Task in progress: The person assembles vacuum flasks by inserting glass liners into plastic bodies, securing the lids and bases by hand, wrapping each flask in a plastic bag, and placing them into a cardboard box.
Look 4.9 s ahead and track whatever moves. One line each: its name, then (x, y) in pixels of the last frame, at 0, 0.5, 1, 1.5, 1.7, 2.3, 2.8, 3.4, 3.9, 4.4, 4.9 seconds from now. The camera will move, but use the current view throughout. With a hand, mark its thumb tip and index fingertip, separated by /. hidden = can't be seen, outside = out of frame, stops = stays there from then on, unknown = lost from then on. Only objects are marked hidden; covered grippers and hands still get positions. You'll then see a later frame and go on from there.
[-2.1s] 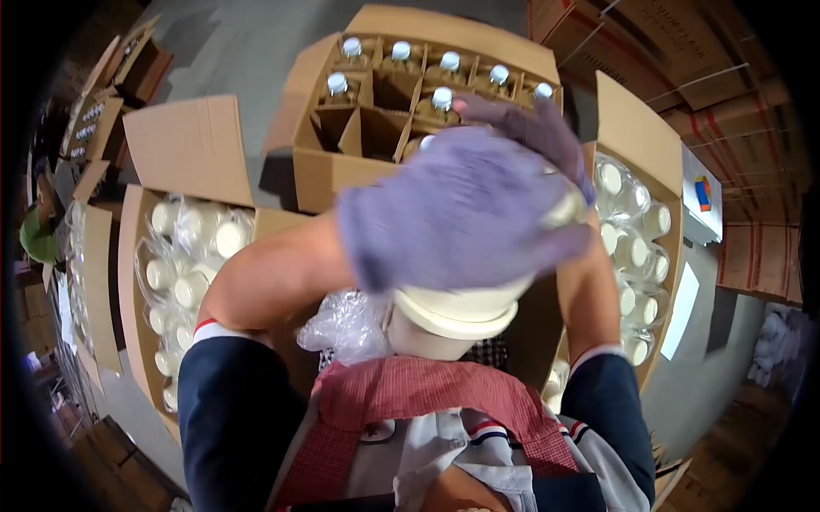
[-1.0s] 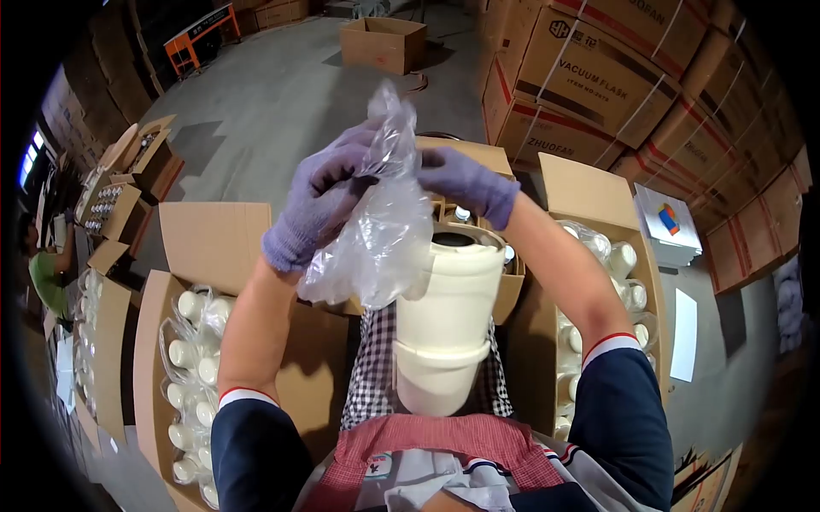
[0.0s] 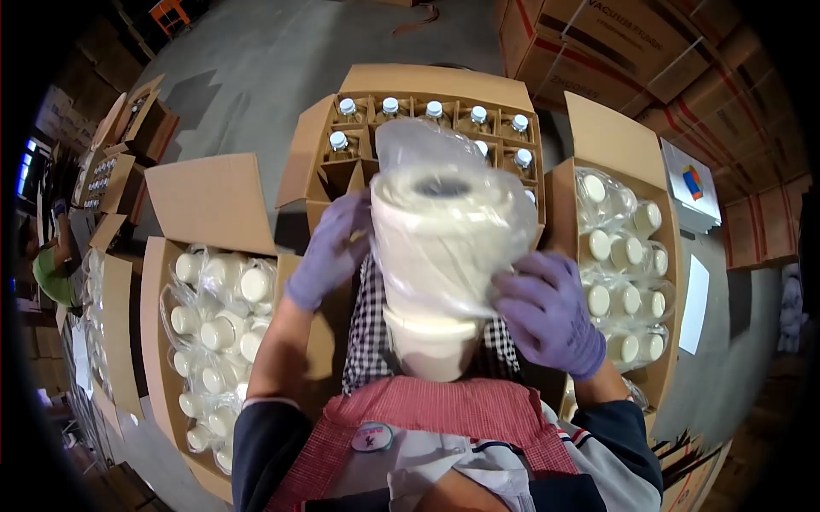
cream plastic vacuum flask: (439, 275) (439, 275) (450, 271) (448, 277) (456, 252) (650, 406) (674, 376) (640, 391) stops
clear plastic bag: (451, 218) (445, 216) (438, 240) (448, 263) (472, 228) (649, 405) (686, 366) (643, 388) stops
cream plastic vacuum flask: hidden hidden hidden hidden (648, 347) (648, 347) (648, 347) (659, 335) (640, 353) (651, 343) (657, 349)
left hand: (371, 239)/(374, 228) (377, 242)/(378, 229) (396, 375)/(398, 364) (423, 350)/(401, 310) (474, 318)/(464, 276) (571, 379)/(583, 361) (578, 367)/(585, 355) (581, 363)/(585, 352) (575, 364)/(587, 356) (568, 371)/(578, 359) (584, 363)/(581, 361)
right hand: (504, 322)/(508, 309) (516, 275)/(512, 282) (484, 348)/(486, 331) (484, 334)/(472, 311) (524, 393)/(543, 355) (633, 420)/(636, 421) (673, 360)/(677, 357) (668, 327)/(668, 329) (656, 363)/(652, 361) (664, 349)/(672, 346) (633, 312)/(634, 304)

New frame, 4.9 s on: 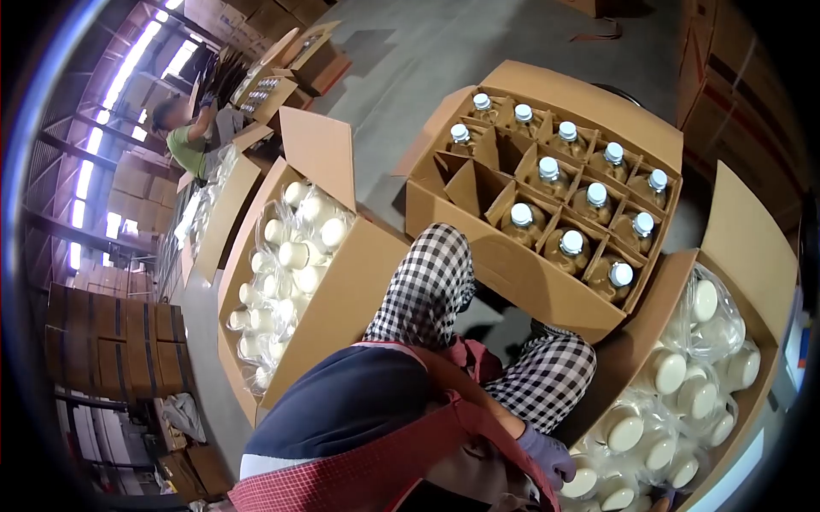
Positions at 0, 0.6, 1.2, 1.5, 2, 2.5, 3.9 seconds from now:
cream plastic vacuum flask: outside outside (479, 383) (405, 414) (385, 378) (443, 340) (487, 278)
clear plastic bag: outside outside (577, 269) (505, 341) (489, 143) (373, 373) hidden
round cream flask base: hidden hidden (615, 254) (442, 386) (460, 316) (473, 259) (602, 200)
left hand: (554, 485)/(558, 481) (552, 483)/(561, 478) (307, 416)/(362, 264) (282, 431)/(266, 406) (227, 164)/(241, 84) (334, 366)/(359, 353) (526, 217)/(529, 199)
right hand: (663, 463)/(671, 456) outside (571, 440)/(616, 407) (516, 388)/(543, 344) (430, 320)/(486, 268) (502, 255)/(491, 257) (637, 204)/(628, 198)

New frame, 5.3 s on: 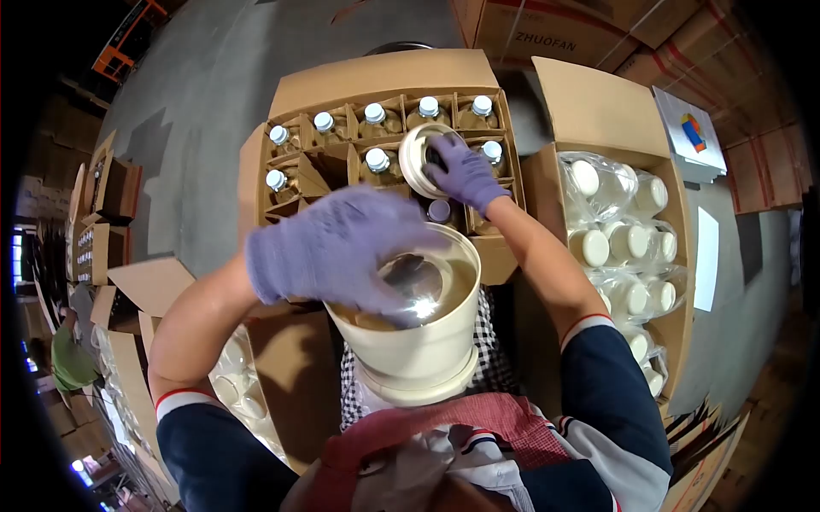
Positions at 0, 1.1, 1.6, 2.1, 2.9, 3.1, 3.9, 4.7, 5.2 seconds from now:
cream plastic vacuum flask: (410, 326) (406, 338) (389, 338) (382, 380) (387, 360) (387, 362) (390, 352) (404, 344) (380, 358)
round cream flask base: (430, 159) (406, 254) (368, 275) (324, 339) (343, 305) (331, 305) (351, 298) (375, 297) (338, 322)
left hand: (406, 300)/(446, 224) (386, 321)/(407, 254) (266, 199)/(333, 219) (290, 261)/(303, 220) (254, 252)/(303, 203) (290, 244)/(329, 214) (290, 235)/(325, 216) (317, 262)/(335, 215) (250, 198)/(296, 196)
right hand: (432, 164)/(430, 138) (434, 178)/(373, 206) (415, 315)/(385, 268) (472, 389)/(370, 319) (474, 298)/(363, 234) (462, 417)/(346, 303) (385, 351)/(371, 290) (409, 358)/(396, 255) (408, 381)/(365, 284)

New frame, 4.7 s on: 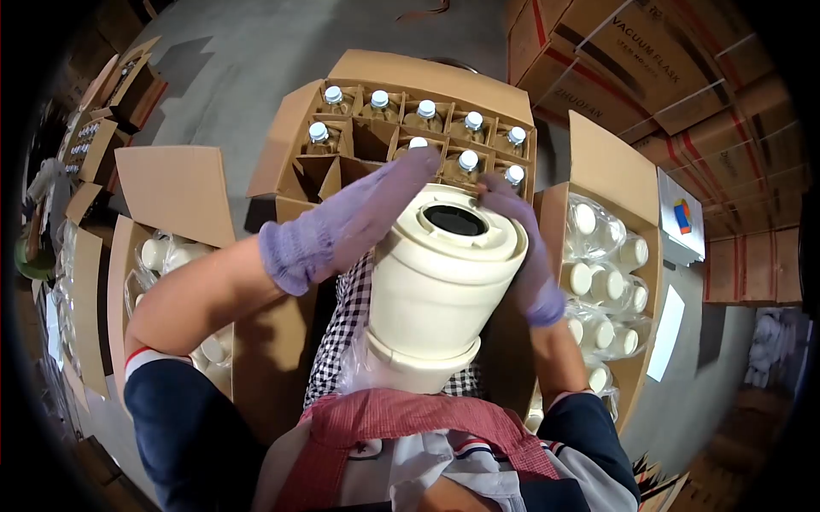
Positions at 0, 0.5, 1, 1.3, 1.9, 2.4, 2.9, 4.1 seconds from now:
cream plastic vacuum flask: (438, 292) (424, 292) (441, 320) (433, 262) (445, 380) (466, 359) (427, 314) (556, 394)
clear plastic bag: (361, 369) (361, 369) (361, 369) (361, 369) (361, 369) (330, 322) (420, 156) (584, 386)
round cream flask base: (454, 227) (435, 227) (481, 246) (460, 232) (500, 304) (520, 350) (444, 242) (653, 304)
left hand: (427, 177)/(437, 155) (384, 107)/(423, 124) (458, 309)/(483, 263) (515, 310)/(518, 268) (458, 335)/(485, 295) (329, 222)/(342, 222) (315, 146)/(322, 162) (559, 366)/(560, 368)
right hand: (501, 261)/(486, 196) (523, 259)/(474, 200) (565, 194)/(462, 205) (442, 190)/(410, 209) (457, 230)/(432, 215) (492, 284)/(457, 250) (492, 189)/(487, 168) (559, 441)/(589, 430)

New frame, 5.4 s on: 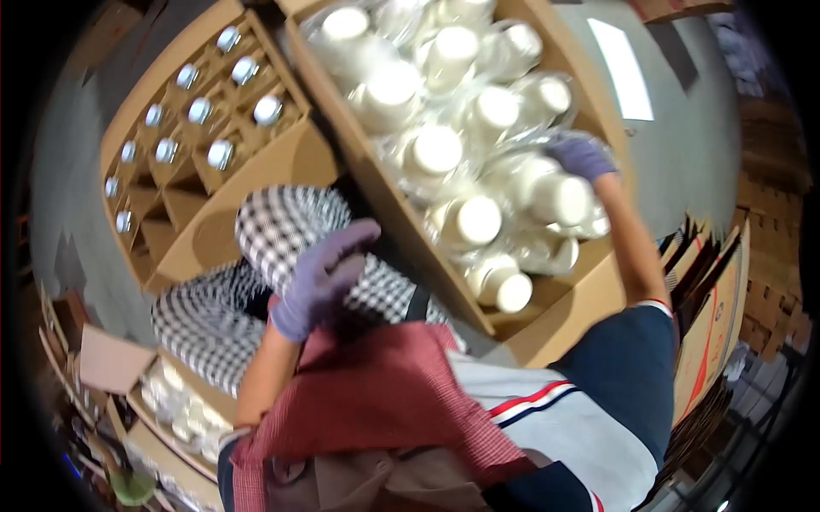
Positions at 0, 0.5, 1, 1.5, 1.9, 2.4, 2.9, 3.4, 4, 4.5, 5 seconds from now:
cream plastic vacuum flask: (545, 192) (592, 155) (237, 444) (193, 465) (196, 509) (257, 381) (282, 353) (169, 460) (129, 297) (172, 212) (243, 249)
clear plastic bag: (528, 187) (550, 170) (204, 359) (140, 334) (144, 380) (319, 180) (296, 175) (63, 231) (248, 361) stops
round cream flask base: hidden (439, 168) (117, 360) (110, 318) (152, 319) (251, 316) (226, 259) (91, 362) (68, 277) (53, 228) (188, 121)
left hand: (356, 262)/(369, 229) (302, 421)/(312, 407) (100, 357)/(107, 308) unknown
right hand: (551, 152)/(549, 149) (645, 245)/(660, 210) (289, 362)/(266, 338) (78, 282)/(112, 240) (108, 378)/(102, 294) (356, 145)/(370, 164) (275, 124)/(291, 105) (71, 352)/(78, 325) (61, 221)/(69, 221) (61, 186)/(78, 169) (196, 80)/(197, 88)

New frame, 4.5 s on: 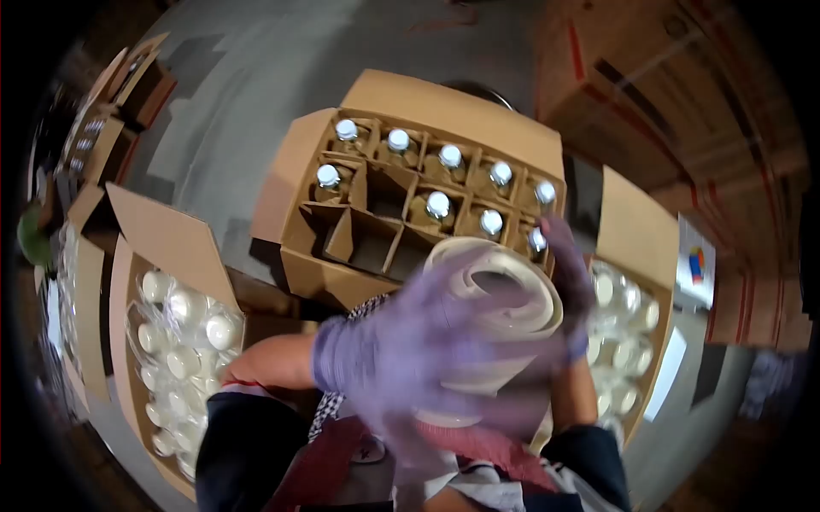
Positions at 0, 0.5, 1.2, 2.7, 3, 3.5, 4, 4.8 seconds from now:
cream plastic vacuum flask: (480, 339) (438, 364) (438, 364) (438, 364) (438, 364) (432, 399) (472, 427) (444, 439)
round cream flask base: (497, 288) (491, 232) hidden (594, 298) (596, 268) (482, 377) (481, 363) (468, 378)
silvered glass liner: (329, 183) (335, 180) (504, 363) (458, 380) (458, 380) hidden hidden hidden
left hand: (481, 403)/(535, 279) (344, 182)/(329, 165) (481, 317)/(453, 114) (555, 393)/(625, 322) (557, 339)/(629, 257) (452, 427)/(506, 380) (392, 312)/(461, 277) (418, 349)/(444, 276)
right hand: (550, 287)/(521, 244) (531, 222)/(518, 219) (521, 397)/(575, 269) (587, 296)/(584, 237) (576, 262)/(541, 219) (547, 315)/(487, 302) (620, 368)/(563, 328) (576, 392)/(506, 341)

